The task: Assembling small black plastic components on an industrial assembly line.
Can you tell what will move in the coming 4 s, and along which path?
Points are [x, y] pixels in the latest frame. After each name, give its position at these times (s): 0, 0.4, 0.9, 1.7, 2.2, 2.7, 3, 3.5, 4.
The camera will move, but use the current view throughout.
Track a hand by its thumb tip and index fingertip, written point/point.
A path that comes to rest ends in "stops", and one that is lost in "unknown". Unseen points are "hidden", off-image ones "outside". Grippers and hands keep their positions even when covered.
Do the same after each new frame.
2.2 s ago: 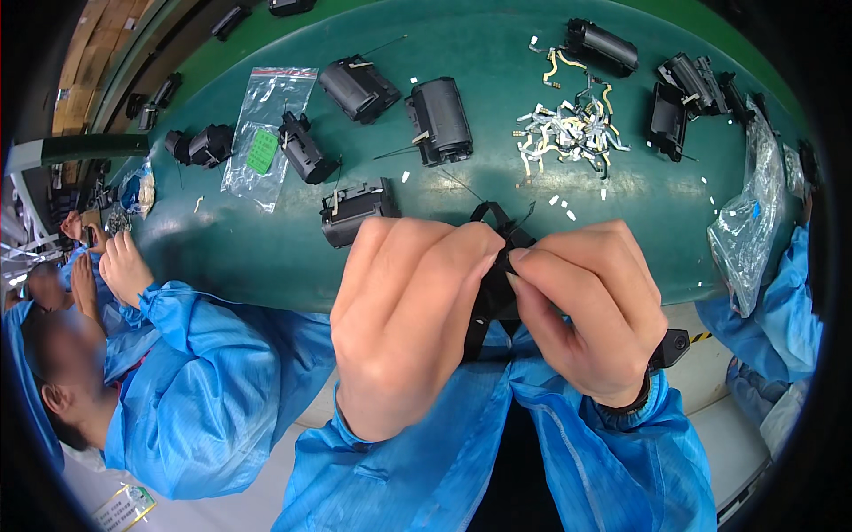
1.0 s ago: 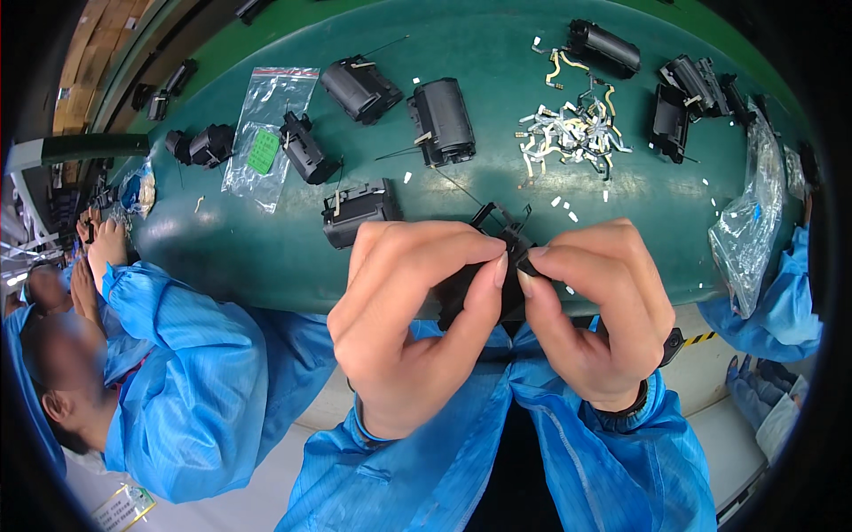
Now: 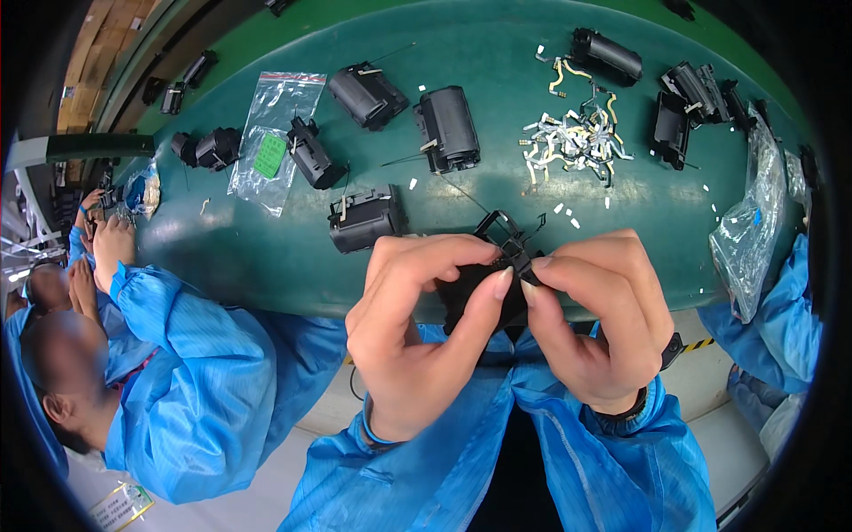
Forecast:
black plastic housing with flex cable: [493, 273] [496, 273] [499, 273] [495, 277] [494, 274] [509, 265] [525, 251] [510, 249] [512, 261]
left hand: [485, 272]/[477, 254] [491, 274]/[482, 259] [483, 279]/[478, 263] [487, 284]/[476, 268] [484, 282]/[471, 265] [487, 286]/[485, 264] [515, 297]/[484, 231] [507, 314]/[484, 252] [520, 325]/[498, 267]
right hand: [529, 283]/[544, 262] [530, 283]/[544, 261] [531, 292]/[538, 266] [524, 294]/[535, 272] [527, 307]/[531, 273] [536, 302]/[537, 270] [532, 310]/[532, 279] [554, 289]/[546, 264] [554, 264]/[551, 243]

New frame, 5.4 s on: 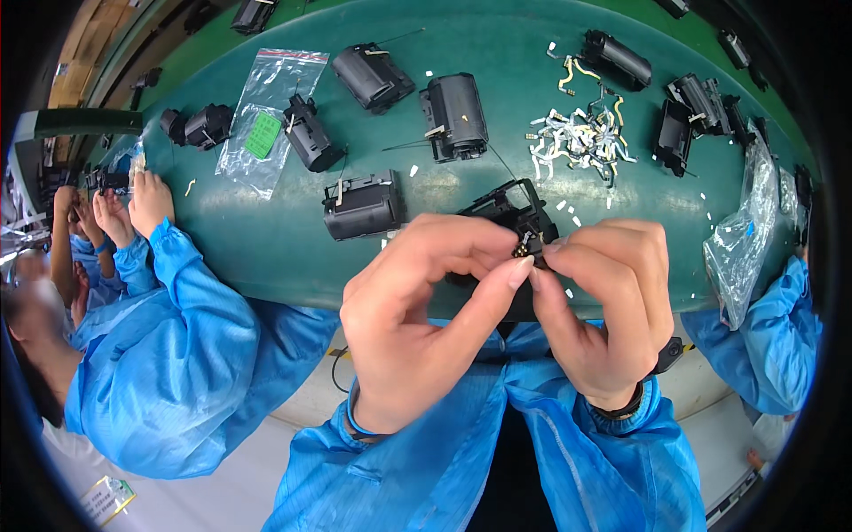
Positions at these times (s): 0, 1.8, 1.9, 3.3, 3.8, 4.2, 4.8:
black plastic housing with flex cable: [506, 246] [508, 254] [508, 255] [498, 263] [508, 262] stops
left hand: [508, 270]/[496, 227] [494, 254]/[492, 213] [492, 255]/[491, 210] [474, 257]/[480, 239] [473, 265]/[494, 232] [483, 248]/[495, 225] [478, 264]/[493, 238]

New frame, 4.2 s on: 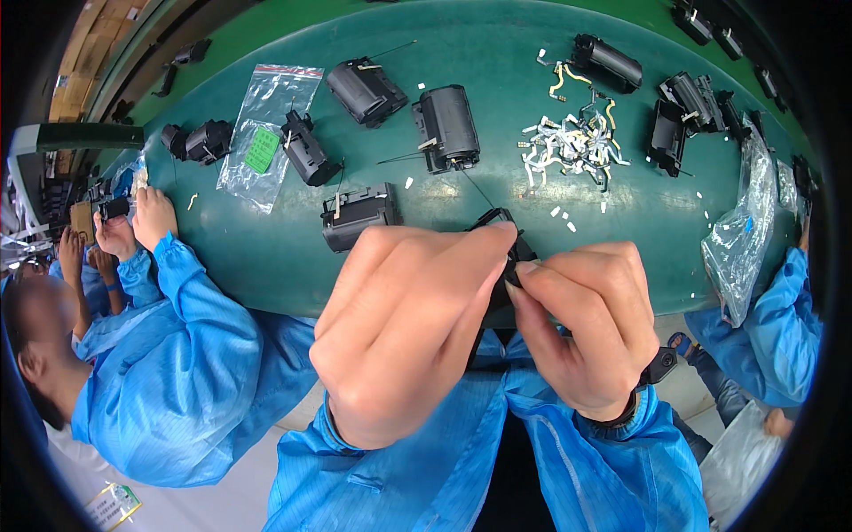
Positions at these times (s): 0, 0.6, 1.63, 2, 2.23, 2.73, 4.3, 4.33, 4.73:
black plastic housing with flex cable: [503, 271] [499, 273] [476, 299] [507, 291] [494, 288] [477, 289] [466, 264] [466, 264] [477, 285]
left hand: [476, 259]/[485, 238] [472, 274]/[485, 250] [481, 272]/[472, 247] [512, 272]/[515, 252] [501, 270]/[500, 252] [473, 281]/[461, 247] [441, 257]/[452, 233] [441, 257]/[453, 233] [461, 280]/[460, 245]

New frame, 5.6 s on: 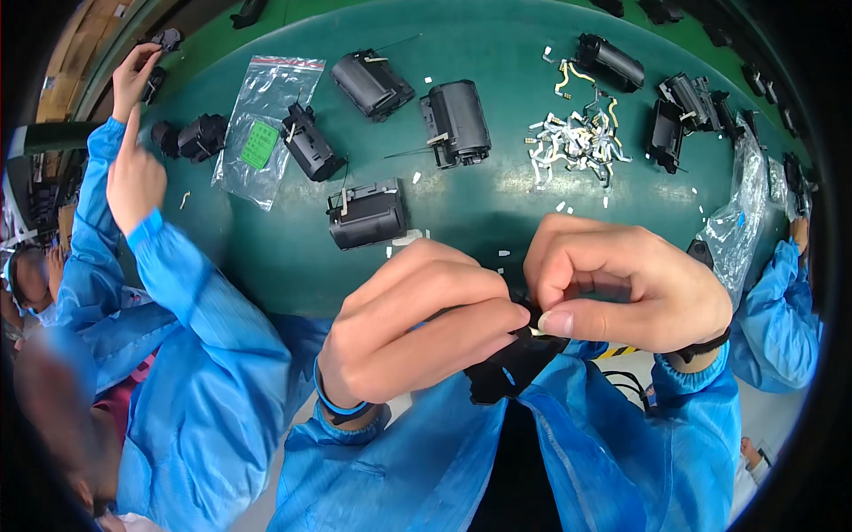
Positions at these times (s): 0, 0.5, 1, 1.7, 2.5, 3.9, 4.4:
black plastic housing with flex cable: [513, 355] [516, 350] [502, 288] [479, 262] [482, 251] [478, 237] [482, 268]
left hand: [504, 333]/[510, 302] [502, 317]/[503, 285] [498, 260]/[496, 239] [488, 260]/[486, 233] [497, 276]/[492, 223] [468, 253]/[459, 199] [478, 238]/[472, 219]
right hand: [553, 329]/[555, 322] [540, 303]/[542, 303] [551, 242]/[553, 244] [531, 245]/[537, 242] [524, 241]/[533, 236] [505, 254]/[515, 239] [513, 253]/[522, 241]

